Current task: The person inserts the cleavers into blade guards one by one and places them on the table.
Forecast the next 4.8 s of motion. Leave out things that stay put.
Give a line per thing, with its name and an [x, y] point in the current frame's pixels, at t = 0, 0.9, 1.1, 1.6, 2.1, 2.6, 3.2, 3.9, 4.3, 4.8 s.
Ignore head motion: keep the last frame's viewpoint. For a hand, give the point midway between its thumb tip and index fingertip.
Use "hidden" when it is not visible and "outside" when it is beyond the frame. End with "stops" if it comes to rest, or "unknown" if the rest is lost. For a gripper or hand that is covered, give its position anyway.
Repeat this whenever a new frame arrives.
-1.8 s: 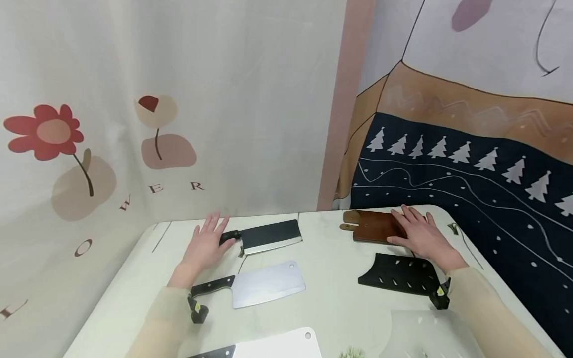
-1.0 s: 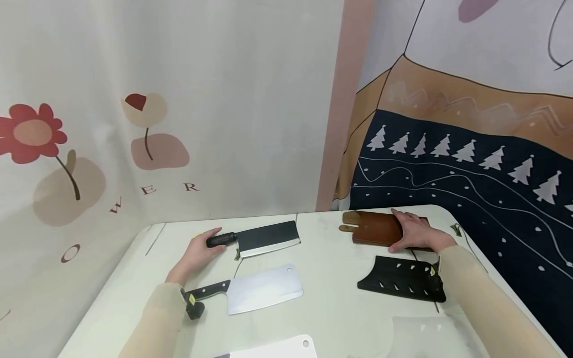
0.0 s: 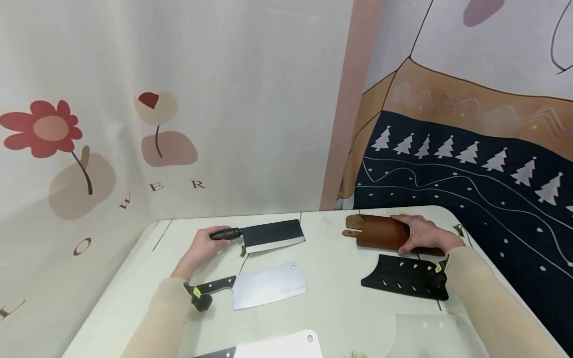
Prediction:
black-bladed cleaver: [260, 236] [266, 232] [273, 232] [280, 235] [287, 236] [294, 237] [299, 234] [299, 229] [295, 226] [294, 225]
brown leather sheath: [390, 234] [378, 233] [374, 235] [368, 235] [359, 235] [352, 236] [346, 234] [335, 234] [330, 234] [329, 234]
left hand: [221, 235] [223, 231] [230, 230] [239, 231] [246, 231] [256, 232] [264, 230] [274, 227] [277, 225] [278, 225]
right hand: [386, 235] [374, 235] [370, 236] [364, 235] [354, 235] [347, 235] [340, 234] [329, 234] [324, 234] [322, 234]

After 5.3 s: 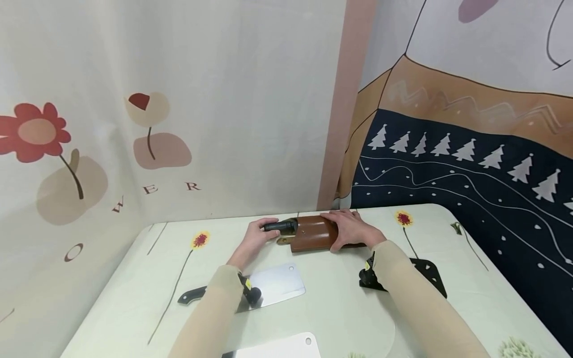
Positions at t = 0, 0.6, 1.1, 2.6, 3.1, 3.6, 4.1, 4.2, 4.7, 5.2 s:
silver cleaver with black handle: [264, 285] [264, 285] [264, 285] [264, 285] [250, 292] [250, 292] [250, 291] [250, 291] [251, 291] [255, 287]
black slotted blade guard: [372, 280] [372, 280] [372, 280] [372, 280] [397, 286] [399, 283] [396, 283] [396, 283] [397, 284] [390, 281]
left hand: [270, 227] [261, 226] [247, 232] [197, 290] [197, 291] [199, 291] [199, 291] [199, 291] [200, 287] [204, 283]
right hand: [318, 233] [329, 231] [358, 233] [398, 277] [399, 281] [397, 278] [396, 278] [397, 278] [398, 277] [393, 273]

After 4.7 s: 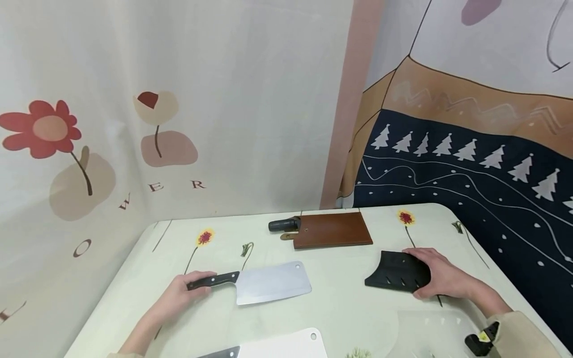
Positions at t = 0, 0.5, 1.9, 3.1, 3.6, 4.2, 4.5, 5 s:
silver cleaver with black handle: [260, 284] [264, 280] [294, 256] stops
black slotted blade guard: [407, 272] [401, 269] [376, 265] stops
left hand: [206, 283] [209, 280] [239, 259] [238, 257] [238, 256] [236, 256] [235, 258] [234, 262]
right hand: [401, 275] [395, 270] [370, 267] [367, 262] stops

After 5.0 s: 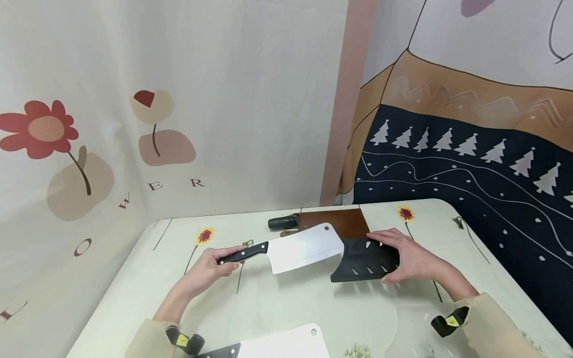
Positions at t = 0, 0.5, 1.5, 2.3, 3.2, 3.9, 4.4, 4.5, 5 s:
silver cleaver with black handle: [290, 252] [295, 268] [294, 276] [306, 275] [308, 280] [308, 277] [311, 275] [314, 274] [316, 271]
black slotted blade guard: [372, 260] [376, 262] [373, 272] [371, 270] [372, 274] [372, 272] [362, 273] [357, 274] [353, 271]
left hand: [234, 260] [238, 266] [241, 268] [254, 270] [255, 275] [255, 272] [259, 271] [263, 271] [271, 272]
right hand: [367, 259] [370, 261] [369, 269] [367, 268] [368, 272] [367, 271] [357, 272] [353, 272] [349, 270]

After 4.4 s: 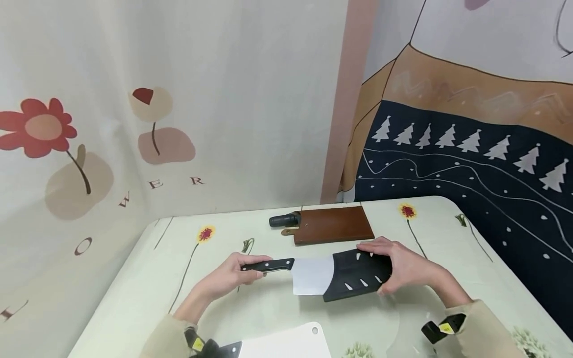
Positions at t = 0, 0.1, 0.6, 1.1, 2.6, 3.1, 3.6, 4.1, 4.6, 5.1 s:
silver cleaver with black handle: [312, 273] [315, 273] [317, 269] [317, 268] stops
translucent white blade guard: [421, 329] [421, 329] [421, 329] [421, 329] [421, 329] [421, 329] [421, 329] [421, 329] [421, 329] [446, 347]
left hand: [260, 269] [264, 269] [272, 270] [279, 271] [267, 261] [246, 260] [230, 292] [209, 321] [205, 338] [208, 347]
right hand: [359, 271] [355, 270] [350, 268] [346, 271] [346, 269] [356, 267] [384, 283] [412, 306] [423, 325] [428, 331]

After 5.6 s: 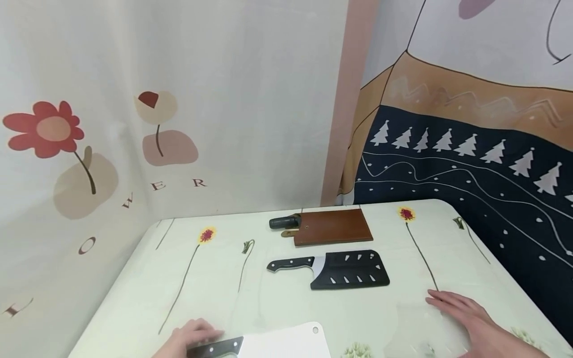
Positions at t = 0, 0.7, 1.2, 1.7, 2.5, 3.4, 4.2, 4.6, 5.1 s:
silver cleaver with black handle: [271, 344] [275, 341] [280, 330] [282, 322] [298, 302] [298, 288] [298, 288] [300, 287] [301, 292]
translucent white blade guard: [432, 330] [425, 327] [420, 326] [407, 318] [396, 305] [386, 305] [382, 299] [382, 295] [386, 300]
left hand: [212, 353] [217, 338] [224, 327] [225, 319] [243, 301] [243, 292] [243, 295] [246, 299] [244, 302]
right hand: [423, 330] [415, 325] [414, 322] [403, 316] [395, 314] [389, 311] [385, 306] [388, 303] [390, 307]

